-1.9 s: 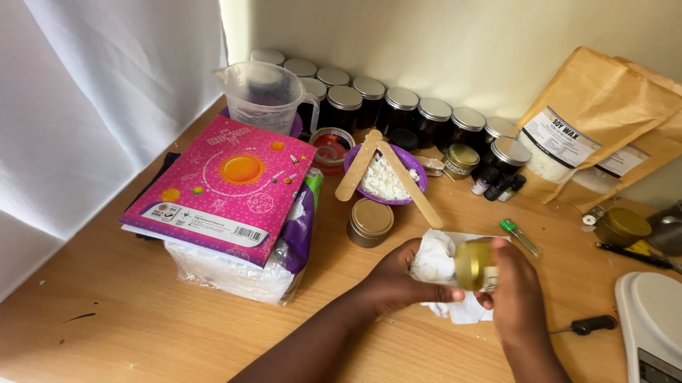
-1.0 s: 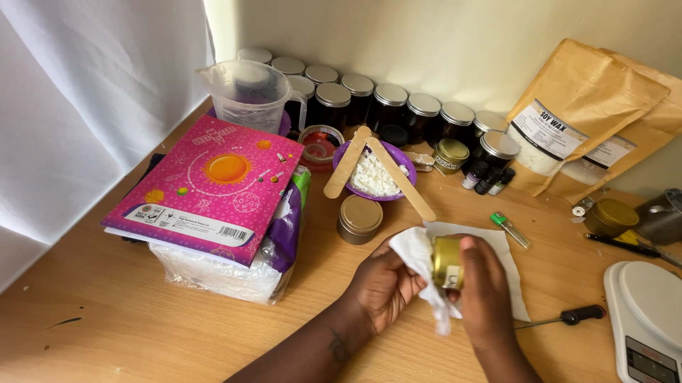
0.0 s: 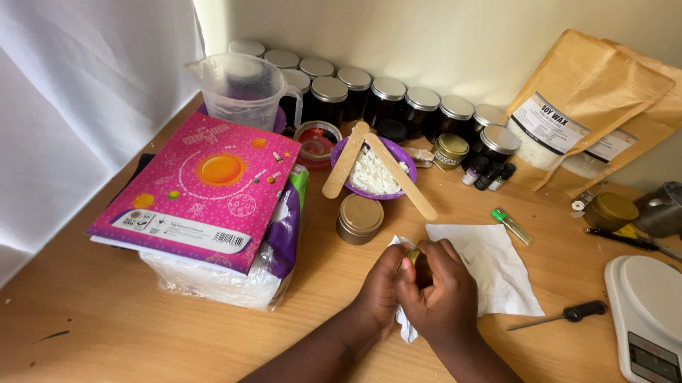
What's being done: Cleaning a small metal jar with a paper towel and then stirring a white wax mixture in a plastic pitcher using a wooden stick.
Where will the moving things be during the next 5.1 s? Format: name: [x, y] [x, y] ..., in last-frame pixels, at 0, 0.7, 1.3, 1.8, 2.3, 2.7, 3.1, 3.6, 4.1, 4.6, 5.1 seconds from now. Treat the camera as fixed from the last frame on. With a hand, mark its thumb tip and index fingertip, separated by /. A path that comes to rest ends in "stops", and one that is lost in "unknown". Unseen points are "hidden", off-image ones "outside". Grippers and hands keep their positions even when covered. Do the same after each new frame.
small gold metal jar: [416, 266] [405, 278] [407, 259] [401, 253] [403, 262] [396, 260] [399, 266] hidden hidden hidden [402, 255]
crumpled white wipe: [404, 303] [397, 322] [419, 296] [395, 245] [387, 250] [377, 247] [398, 309] [389, 249] [418, 273] [413, 263] [401, 299]
square white paper towel: [488, 269] [488, 269] [470, 255] [416, 278] [414, 278] [410, 268] [424, 258] [413, 290] [433, 293] [428, 294] [480, 258]
left hand: [411, 251]/[409, 266] [417, 257]/[417, 273] [393, 231]/[407, 248] [406, 243]/[415, 236] [395, 242]/[406, 250] [388, 243]/[400, 258] [395, 234]/[407, 245] [398, 240]/[415, 247] [435, 271]/[429, 243] [426, 260]/[420, 242] [377, 222]/[400, 235]
right hand: [409, 264]/[412, 252] [398, 284]/[404, 252] [479, 234]/[475, 259] [419, 232]/[407, 245] [412, 253]/[402, 255] [406, 250]/[411, 263] [418, 263]/[406, 236] [430, 253]/[421, 230] [436, 240]/[432, 266] [441, 242]/[417, 246] [544, 255]/[516, 234]

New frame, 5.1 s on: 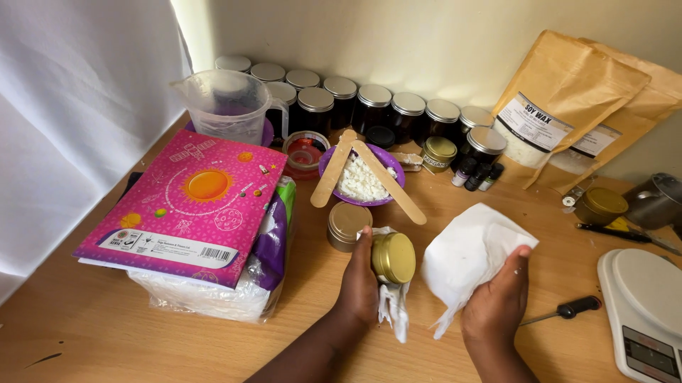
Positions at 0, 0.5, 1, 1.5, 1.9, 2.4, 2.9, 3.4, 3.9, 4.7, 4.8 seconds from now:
small gold metal jar: [392, 259] [400, 263] [418, 264] hidden hidden hidden hidden hidden [398, 287] [443, 259] [440, 258]
crumpled white wipe: [393, 303] [393, 280] [396, 253] [411, 267] [403, 264] [398, 267] [382, 269] [389, 293] [396, 318] [426, 276] [426, 272]
square white paper towel: [469, 259] [455, 262] [434, 295] [422, 312] [417, 304] [414, 287] [401, 282] [394, 282] [406, 282] [451, 311] [447, 311]
left hand: [366, 227]/[390, 239] [383, 246]/[400, 223] [414, 262]/[406, 230] [425, 264]/[409, 255] [417, 259]/[412, 247] [408, 261]/[400, 269] [401, 257]/[403, 273] [394, 246]/[407, 272] [386, 243]/[412, 274] [416, 252]/[409, 249] [439, 274]/[412, 245]
right hand: [530, 252]/[503, 233] [510, 244]/[477, 236] [473, 251]/[443, 236] [431, 249]/[415, 255] [434, 326]/[411, 320] [428, 254]/[405, 263] [416, 263]/[408, 282] [405, 264]/[401, 278] [417, 259]/[409, 270] [457, 248]/[439, 247] [459, 249]/[440, 246]

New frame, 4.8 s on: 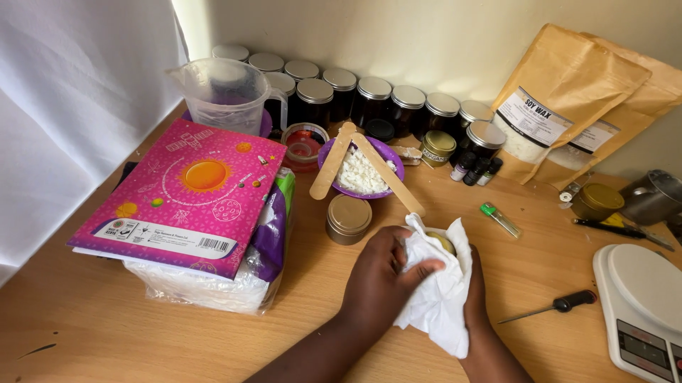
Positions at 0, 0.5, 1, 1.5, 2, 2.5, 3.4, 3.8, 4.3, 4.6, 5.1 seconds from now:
small gold metal jar: [440, 251] hidden hidden hidden [392, 245] [407, 247] [468, 241] [513, 225] [542, 210] [522, 215] hidden
crumpled white wipe: [426, 264] [408, 267] [391, 258] [382, 250] [403, 278] [416, 283] [399, 255] [386, 253] [387, 264] [393, 263] [393, 263]
square white paper towel: [445, 303] [424, 302] [410, 285] [400, 280] [507, 257] [483, 250] [473, 261] [473, 261] [473, 261] [473, 261] [511, 183]
left hand: [440, 266]/[412, 237] [424, 260]/[409, 249] [402, 252]/[407, 253] [393, 247]/[410, 250] [375, 219]/[401, 217] [384, 228]/[424, 237] [386, 233]/[398, 224] [387, 233]/[393, 236] [353, 219]/[398, 234] [384, 222]/[395, 230] [381, 229]/[390, 235]
right hand: [459, 242]/[440, 239] [437, 250]/[422, 261] [427, 255]/[421, 270] [418, 258]/[416, 272] [521, 228]/[512, 210] [520, 240]/[549, 209] [466, 228]/[475, 231] [500, 219]/[535, 215] [527, 201]/[561, 209] [515, 211]/[517, 211] [536, 194]/[531, 194]

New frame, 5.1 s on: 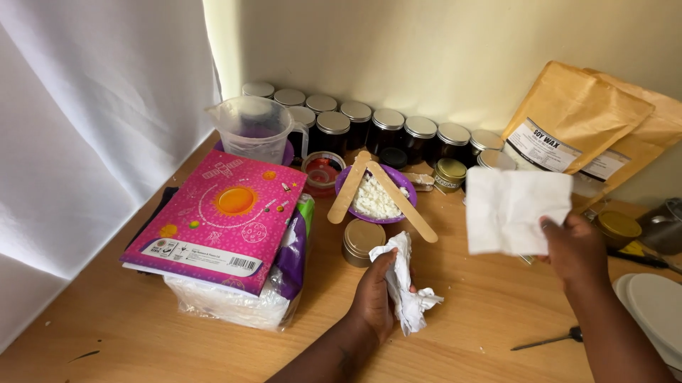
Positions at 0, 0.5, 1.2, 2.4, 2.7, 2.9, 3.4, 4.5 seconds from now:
crumpled white wipe: [406, 284] [410, 276] [446, 273] [453, 202] [423, 209] [411, 226] [446, 267] [441, 354]
square white paper towel: [516, 211] [551, 203] [544, 208] stops
black probe thermometer: [573, 334] [573, 334] [573, 334] [573, 334] [567, 314] [568, 302] [563, 321] [564, 317]
left hand: [394, 251]/[403, 258] [401, 250]/[409, 243] [411, 271]/[416, 259] [422, 278]/[417, 242] [419, 272]/[420, 250] [421, 275]/[423, 253] [414, 277]/[419, 262] [408, 275]/[413, 263]
right hand: [544, 220]/[540, 220] [549, 238]/[605, 211] [499, 288]/[492, 284] [455, 219]/[452, 205] [433, 217]/[417, 198] [417, 228]/[406, 221] [459, 278]/[443, 262] outside/[436, 353]

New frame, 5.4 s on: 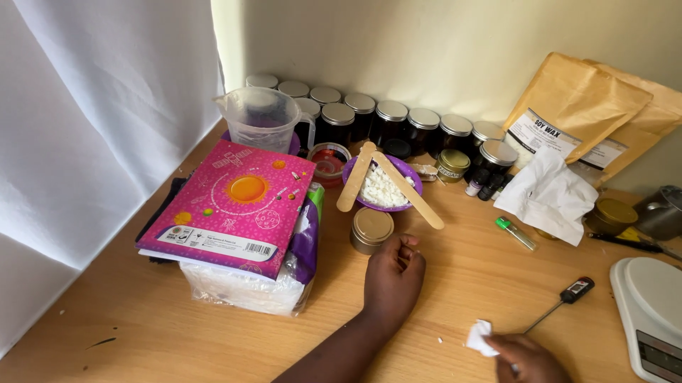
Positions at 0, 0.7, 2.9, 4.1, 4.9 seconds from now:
crumpled white wipe: [482, 338] hidden [428, 363] [467, 273] [469, 268]
left hand: [414, 255]/[419, 247] [416, 257]/[421, 249] [443, 255]/[454, 284] [420, 248]/[438, 257] [380, 239]/[423, 235]
right hand: [504, 359]/[485, 335] [480, 377]/[463, 363] [452, 323]/[443, 333] [455, 279]/[461, 264] [467, 271]/[459, 261]

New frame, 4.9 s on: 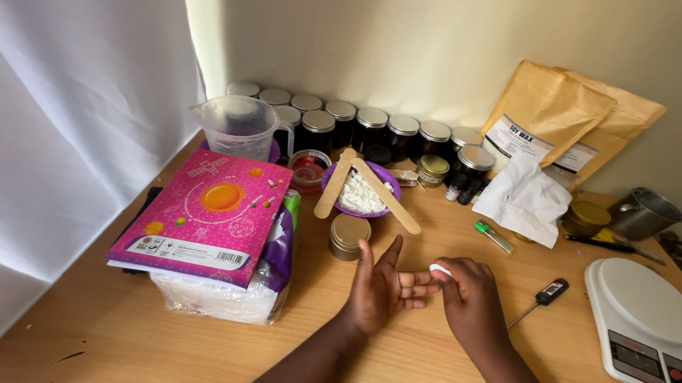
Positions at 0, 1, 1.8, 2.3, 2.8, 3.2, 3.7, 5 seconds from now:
small gold metal jar: [523, 236] [523, 236] [523, 236] [523, 236] [523, 236] [523, 236] [523, 236] [515, 219]
crumpled white wipe: [440, 270] [409, 303] [425, 285] [407, 282] [357, 256] [317, 235] stops
square white paper towel: [522, 200] [522, 200] [522, 200] [522, 200] [522, 200] [522, 200] [478, 227] [397, 300]
left hand: [356, 243]/[401, 238] [336, 232]/[414, 228] [425, 276]/[436, 264] [413, 279]/[416, 270] [323, 246]/[335, 229] [382, 244]/[386, 216] [418, 268]/[404, 287] [449, 354]/[440, 304]
right hand: [442, 273]/[434, 264] [402, 302]/[400, 298] [427, 285]/[420, 275] [427, 284]/[429, 272] [450, 272]/[445, 266] [516, 247]/[533, 235] [518, 245]/[498, 234] [511, 225]/[528, 212]

